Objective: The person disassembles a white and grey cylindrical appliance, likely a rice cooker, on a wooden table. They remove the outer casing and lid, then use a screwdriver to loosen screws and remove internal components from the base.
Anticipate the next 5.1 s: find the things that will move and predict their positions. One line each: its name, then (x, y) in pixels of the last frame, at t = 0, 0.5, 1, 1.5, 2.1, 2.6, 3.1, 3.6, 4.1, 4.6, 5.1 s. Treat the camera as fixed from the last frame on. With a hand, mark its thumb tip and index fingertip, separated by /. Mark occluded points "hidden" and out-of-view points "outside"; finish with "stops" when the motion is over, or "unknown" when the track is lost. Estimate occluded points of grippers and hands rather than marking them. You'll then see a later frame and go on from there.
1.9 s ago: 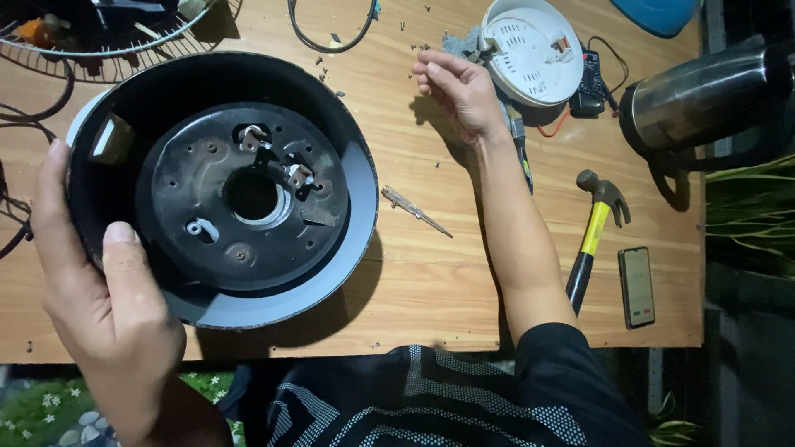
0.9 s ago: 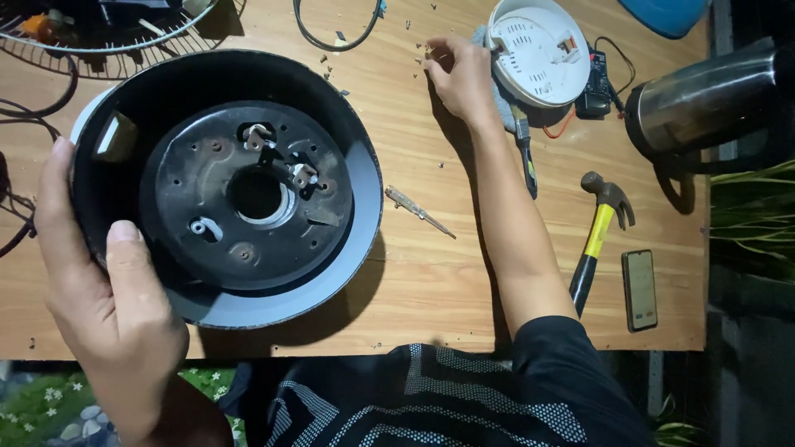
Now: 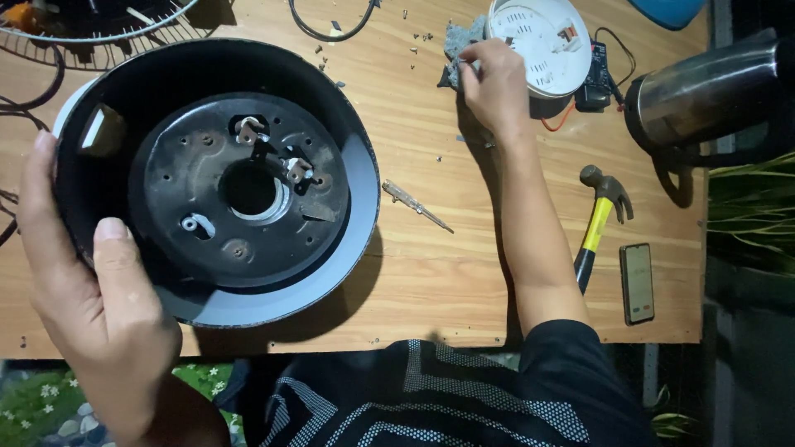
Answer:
small metal screw: hidden hidden (456, 42) (456, 53) (433, 85) (433, 97) stops
right hand: (464, 67)/(462, 59) (448, 53)/(448, 53) (463, 45)/(450, 43) (463, 56)/(450, 55) (438, 87)/(438, 88) (443, 92)/(443, 91) (443, 44)/(443, 28) (439, 48)/(438, 44) (437, 59)/(437, 56) (440, 69)/(443, 68) (436, 72)/(442, 71)

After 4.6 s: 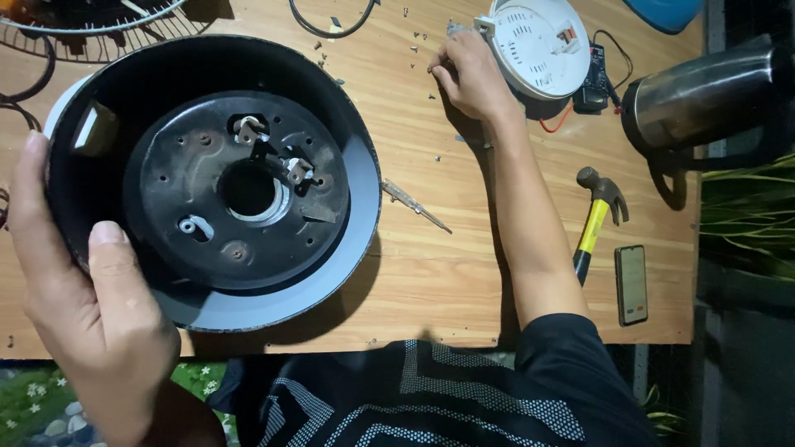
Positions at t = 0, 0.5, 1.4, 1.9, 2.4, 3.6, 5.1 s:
round rice cooker body with black interior: (214, 183) (214, 182) (207, 184) (207, 184) (203, 182) (191, 183) (204, 187)
small metal screw: (431, 96) (431, 96) (428, 102) (427, 106) (423, 115) (411, 112) (408, 114)
left hand: (103, 239)/(34, 141) (105, 239)/(33, 140) (103, 245)/(29, 143) (103, 242)/(26, 141) (101, 239)/(23, 142) (90, 241)/(2, 143) (100, 247)/(18, 148)
right hand: (439, 67)/(442, 66) (436, 71)/(441, 70) (431, 100)/(438, 98) (433, 105)/(439, 100) (432, 113)/(435, 112) (424, 107)/(428, 107) (419, 97)/(427, 94)

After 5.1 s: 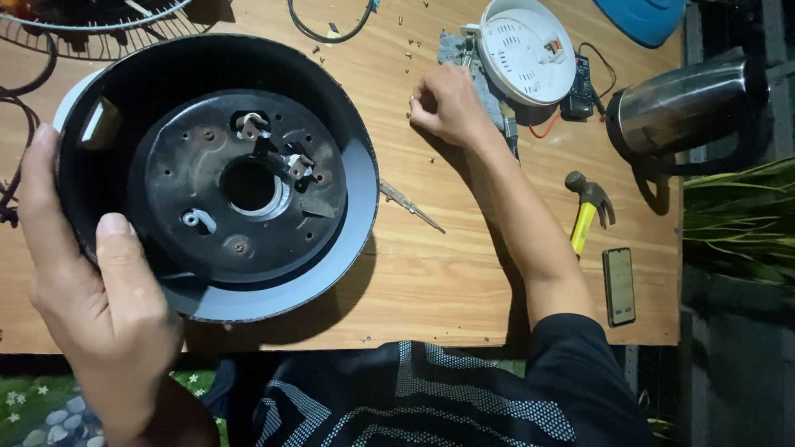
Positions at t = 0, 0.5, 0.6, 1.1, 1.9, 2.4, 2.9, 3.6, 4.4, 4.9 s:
round rice cooker body with black interior: (217, 178) (222, 178) (222, 180) (219, 184) (215, 182) (215, 186) (218, 178) (231, 174) (236, 160) (224, 173)
small metal screw: (400, 20) (400, 20) (400, 20) (403, 23) (399, 22) (397, 45) (388, 135) (392, 140) stops
left hand: (114, 233)/(44, 132) (120, 232)/(50, 130) (119, 233)/(51, 130) (118, 238)/(45, 131) (112, 240)/(40, 136) (115, 243)/(44, 141) (119, 236)/(54, 135) (133, 229)/(77, 136) (124, 225)/(71, 146) (140, 234)/(97, 192)
right hand: (417, 102)/(424, 100) (415, 55)/(422, 56) (414, 43)/(421, 46) (409, 25)/(415, 14) (404, 24)/(402, 16) (403, 31)/(403, 28) (395, 137)/(394, 131) (459, 131)/(455, 124) (363, 249)/(364, 176) (395, 239)/(404, 182)

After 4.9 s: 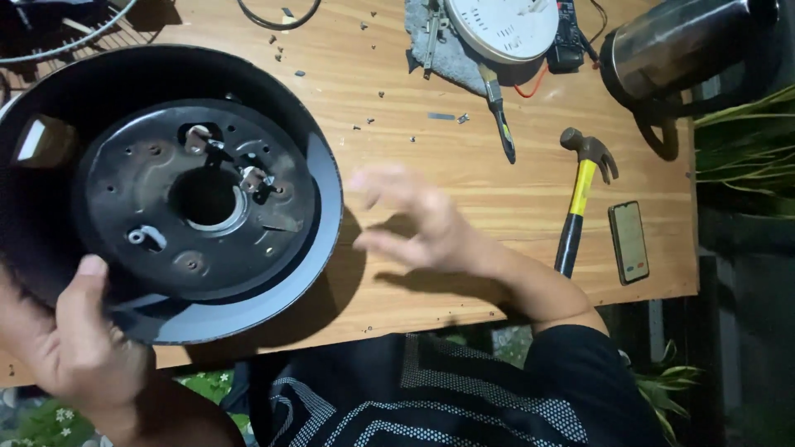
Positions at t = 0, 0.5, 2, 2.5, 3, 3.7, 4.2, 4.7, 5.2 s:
round rice cooker body with black interior: (170, 194) (158, 196) (182, 209) (166, 212) (201, 180) (147, 209) (119, 235) (97, 246) (101, 246)
paintbrush with dark handle: (498, 112) (498, 112) (498, 112) (498, 112) (498, 112) (537, 101) (331, 173) (78, 254) (112, 256)
left hand: (93, 269)/(35, 236) (59, 267)/outside (135, 321)/outside (115, 308)/outside (94, 265)/(48, 221) (52, 292)/outside (19, 308)/outside (8, 315)/outside (10, 316)/outside
right hand: (361, 234)/(354, 176) (426, 140)/(422, 97) (431, 58)/(442, 70) (451, 75)/(457, 71) (371, 241)/(381, 170) (548, 116)/(552, 123) (381, 153)/(379, 142) (138, 217)/(120, 220) (167, 260)/(152, 258)

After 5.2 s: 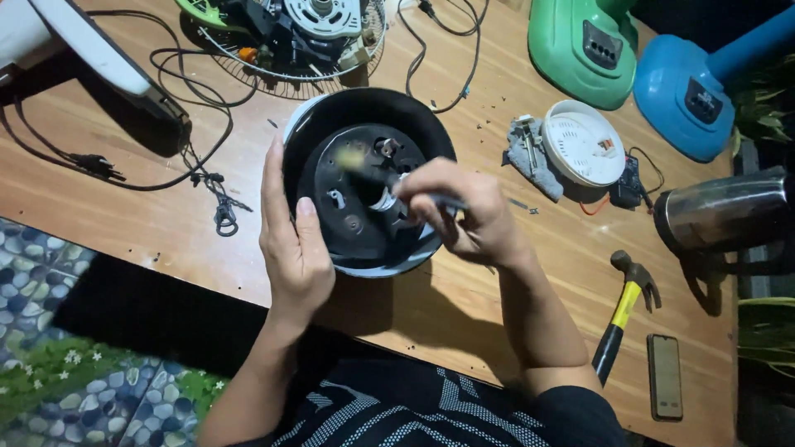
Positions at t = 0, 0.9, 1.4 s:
paintbrush with dark handle: (397, 183) (405, 226) (492, 169)
right hand: (418, 196)/(401, 196) (443, 203)/(422, 230) (524, 172)/(498, 168)

